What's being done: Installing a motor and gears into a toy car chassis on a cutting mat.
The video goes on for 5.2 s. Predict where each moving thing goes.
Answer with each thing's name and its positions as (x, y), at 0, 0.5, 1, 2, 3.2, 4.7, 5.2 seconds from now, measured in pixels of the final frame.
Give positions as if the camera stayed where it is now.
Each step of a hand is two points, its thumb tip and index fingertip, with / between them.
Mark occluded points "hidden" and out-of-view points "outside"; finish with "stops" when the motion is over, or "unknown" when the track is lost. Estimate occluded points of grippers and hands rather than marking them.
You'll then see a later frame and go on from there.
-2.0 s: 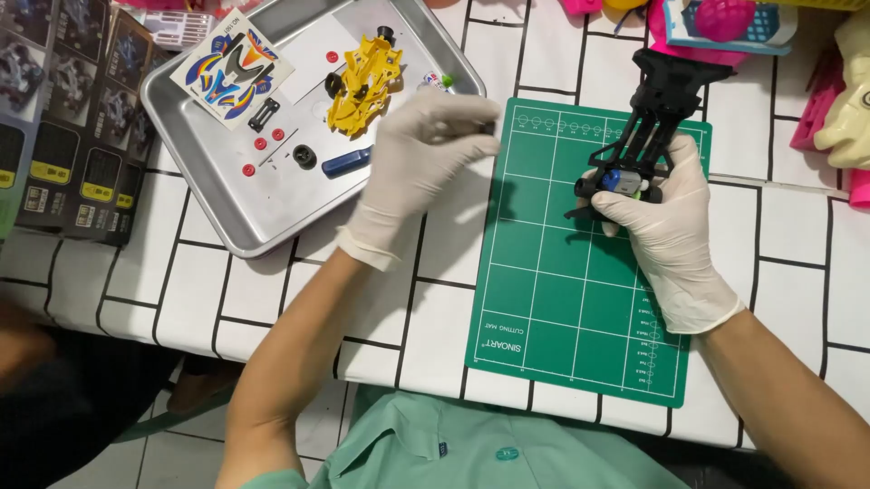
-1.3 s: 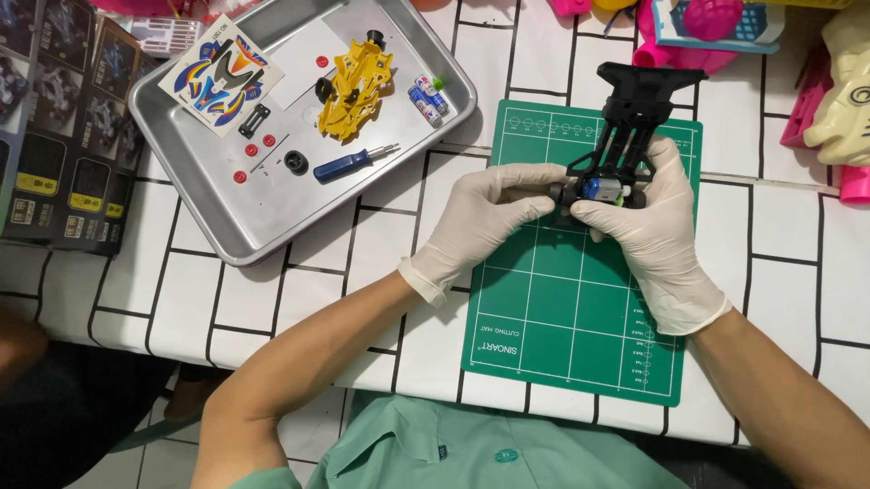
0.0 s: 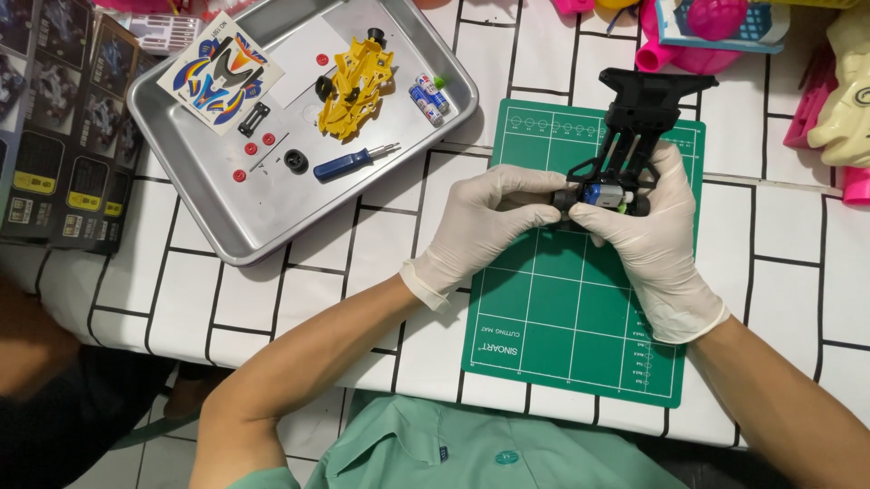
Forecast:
black toy wheel: (563, 200) (557, 189) (559, 182) (557, 190) (561, 187) (556, 188) (554, 191)
left hand: (558, 215)/(560, 183) (556, 204)/(550, 171) (562, 197)/(555, 162) (561, 205)/(549, 171) (567, 203)/(560, 164) (557, 195)/(552, 166) (554, 201)/(543, 173)
right hand: (569, 206)/(618, 149) (558, 194)/(605, 152) (561, 189)/(612, 148) (559, 194)/(605, 151) stops

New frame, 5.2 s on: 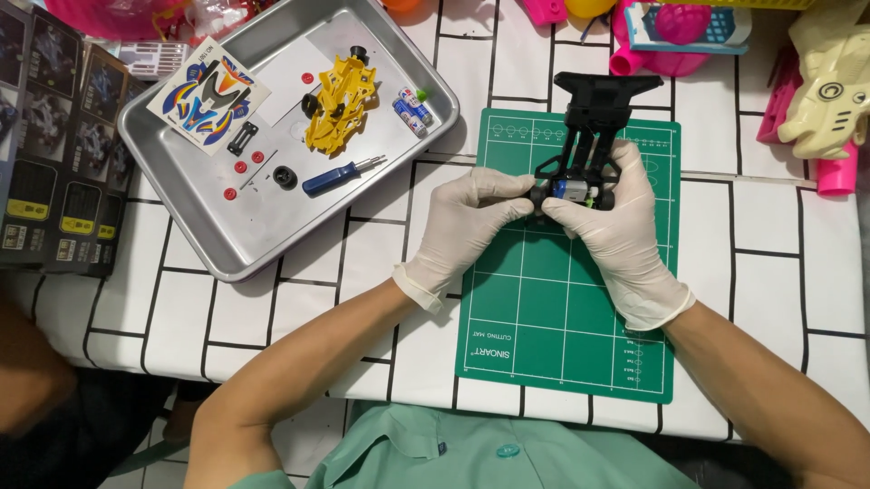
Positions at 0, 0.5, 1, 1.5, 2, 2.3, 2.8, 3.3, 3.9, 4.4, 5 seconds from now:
black toy car chassis: (589, 147) (587, 147) (586, 148) (593, 141) (586, 148) (588, 148) (584, 145) (589, 149) (588, 142) (571, 142) (567, 144)
black toy wheel: (537, 196) (538, 197) (538, 198) (545, 193) (538, 200) (540, 201) (540, 196) (543, 207) (542, 197) (524, 188) (521, 185)
left hand: (537, 206)/(526, 179) (536, 210)/(526, 183) (539, 211)/(528, 185) (544, 204)/(535, 173) (538, 207)/(530, 185) (540, 210)/(532, 187) (540, 207)/(534, 176) (544, 214)/(544, 188) (544, 213)/(542, 176) (539, 200)/(528, 173) (548, 197)/(537, 164)
right hand: (540, 201)/(583, 159) (542, 203)/(581, 161) (539, 202)/(578, 158) (545, 197)/(588, 155) (540, 202)/(582, 159) (540, 204)/(581, 159) (543, 204)/(581, 159) (542, 204)/(585, 153) (543, 202)/(586, 152) (556, 214)/(572, 137) (550, 216)/(569, 135)

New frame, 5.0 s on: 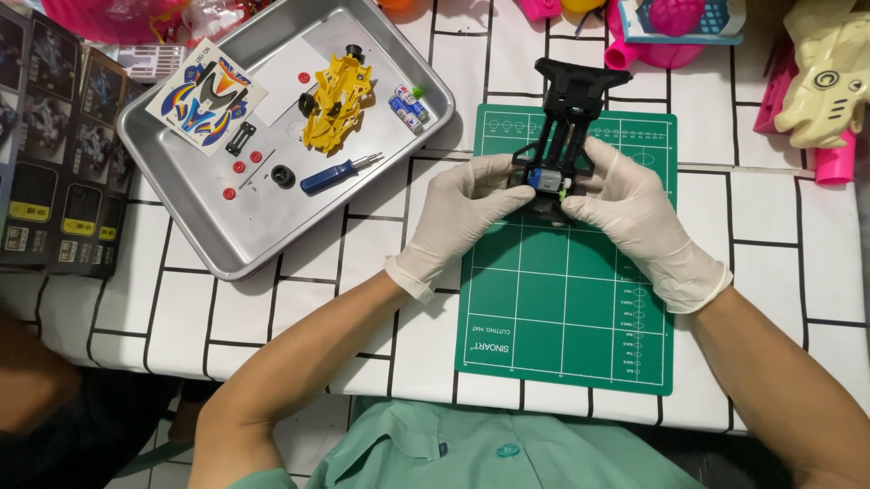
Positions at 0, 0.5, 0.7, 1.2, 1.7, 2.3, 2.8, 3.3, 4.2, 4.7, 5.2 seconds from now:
black toy car chassis: (561, 137) (555, 144) (545, 165) (545, 179) (548, 208) (551, 209) (547, 210) stops
black toy wheel: (517, 179) (516, 186) (511, 207) (510, 227) (518, 253) stops
left hand: (544, 191)/(533, 159) (544, 191)/(529, 157) (523, 159)/(517, 131) (536, 181)/(531, 156) (543, 205)/(535, 196) (545, 208)/(538, 197) (543, 206)/(535, 182) (533, 219)/(526, 182) (523, 197)/(510, 182) (316, 80)/(310, 110) (262, 151)/(259, 144)
right hand: (546, 210)/(563, 129) (553, 208)/(559, 134) (552, 226)/(549, 154) (543, 230)/(537, 170) (544, 201)/(583, 120) (560, 179)/(563, 147) (559, 179)/(565, 142) (557, 180)/(560, 144) (558, 183)/(558, 145) (608, 166)/(609, 128) (616, 163)/(613, 125)

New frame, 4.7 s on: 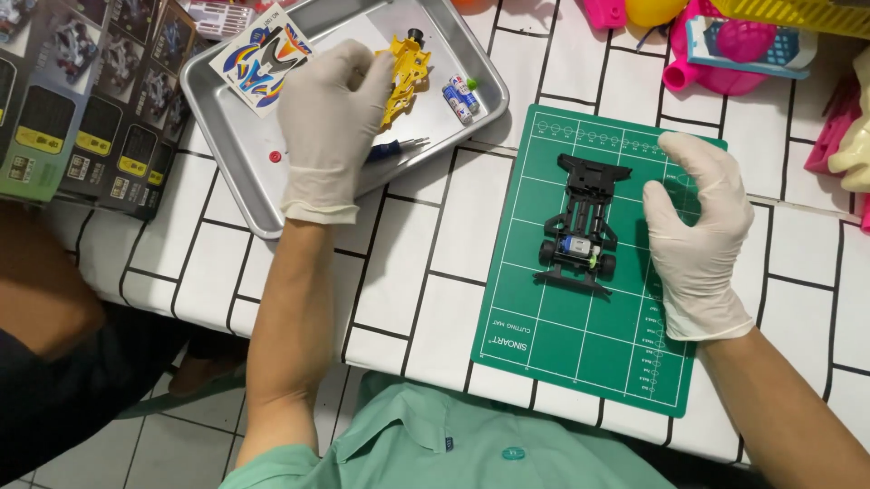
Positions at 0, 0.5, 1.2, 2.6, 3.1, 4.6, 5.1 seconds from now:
thin metal axle: hidden hidden hidden (579, 187) (601, 197) (646, 176) (644, 179)
black toy wheel: (415, 37) (415, 37) (415, 37) (415, 37) (415, 37) hidden (555, 131)
left hand: (384, 55)/(373, 83) (312, 120)/(311, 113) (305, 123)/(312, 125) (570, 171)/(570, 160) (604, 191)/(602, 173) (429, 28)/(439, 33) (563, 157)/(563, 115)
right hand: (658, 179)/(667, 140) (666, 177)/(672, 138) (668, 175)/(677, 137) (616, 203)/(625, 181) (603, 198)/(604, 193) (659, 180)/(652, 168) (655, 184)/(643, 174)

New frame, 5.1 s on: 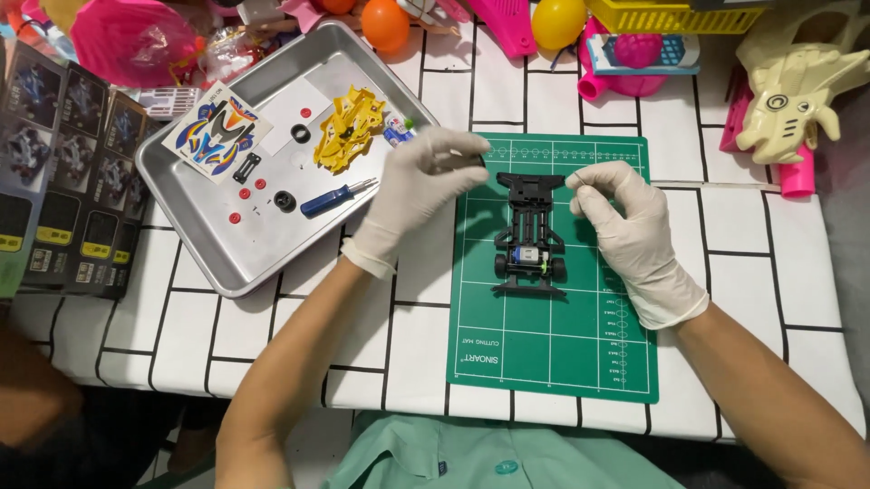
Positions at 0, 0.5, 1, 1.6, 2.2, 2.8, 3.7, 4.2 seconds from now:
thin metal axle: (571, 187) (538, 204) (528, 211) (529, 213) (529, 215) (534, 222) stops
black toy wheel: (480, 158) (521, 207) (517, 207) (517, 209) (517, 211) (522, 218) stops
left hand: (492, 180)/(484, 143) (529, 218)/(527, 182) (527, 220)/(527, 184) (525, 222)/(526, 189) (527, 224)/(529, 191) (525, 226)/(528, 200) stops
right hand: (583, 190)/(569, 182) (555, 203)/(542, 197) (547, 218)/(534, 210) (545, 220)/(534, 216) (544, 220)/(534, 217) (551, 229)/(532, 241) (570, 221)/(534, 207) (552, 233)/(536, 239)

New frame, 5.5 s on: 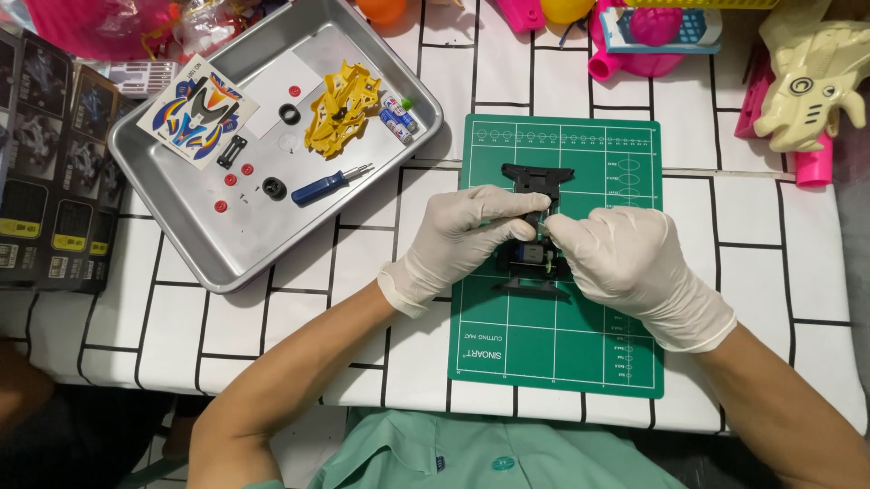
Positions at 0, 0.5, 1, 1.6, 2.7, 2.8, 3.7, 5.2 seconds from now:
right hand: (585, 221)/(546, 204) (552, 226)/(533, 225) (554, 226)/(538, 222) (556, 227)/(539, 241) (579, 217)/(534, 202) (575, 215)/(539, 203) (574, 222)/(537, 206) (553, 220)/(538, 232)

